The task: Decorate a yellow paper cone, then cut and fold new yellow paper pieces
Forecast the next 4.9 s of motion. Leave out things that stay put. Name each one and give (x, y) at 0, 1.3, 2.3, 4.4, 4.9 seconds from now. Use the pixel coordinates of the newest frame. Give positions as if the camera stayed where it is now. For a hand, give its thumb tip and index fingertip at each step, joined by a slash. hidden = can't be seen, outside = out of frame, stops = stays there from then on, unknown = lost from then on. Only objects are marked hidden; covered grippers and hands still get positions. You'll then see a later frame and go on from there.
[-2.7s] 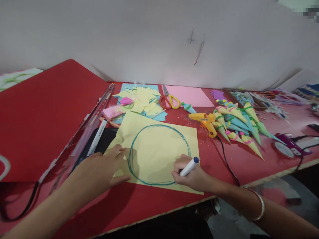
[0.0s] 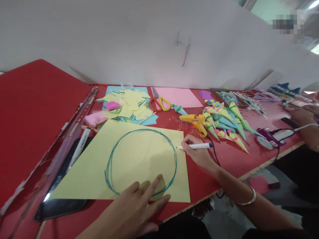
white marker with blue end: (196, 146) (177, 136) (188, 159) (157, 168) (146, 181)
yellow paper sheet with drawn circle: (131, 161) (123, 165) (125, 162) stops
left hand: (153, 230)/(170, 196) (151, 169)/(160, 157) (151, 168)/(160, 157) (147, 168)/(159, 170) (153, 177)/(154, 185)
right hand: (181, 144)/(184, 149) (165, 139)/(174, 142) (170, 169)/(182, 171) (168, 170)/(163, 165) (148, 189)/(157, 177)

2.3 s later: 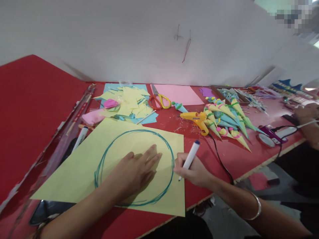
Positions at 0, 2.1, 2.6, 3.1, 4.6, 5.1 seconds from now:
white marker with blue end: (190, 158) (158, 168) (147, 182) (142, 187) hidden hidden
yellow paper sheet with drawn circle: (124, 166) (124, 166) (124, 166) (124, 166) (133, 167) (119, 167)
scissors with red and yellow handles: (159, 99) (159, 99) (159, 99) (159, 99) (159, 99) (152, 97)
left hand: (151, 168)/(160, 156) (147, 169)/(160, 171) (154, 178)/(155, 188) (152, 181)/(155, 189) (95, 146)/(92, 143) (69, 157)/(74, 152)
right hand: (171, 169)/(183, 170) (170, 171)/(164, 165) (149, 191)/(157, 177) (147, 196)/(155, 178) (142, 107)/(145, 104) (149, 102)/(152, 101)

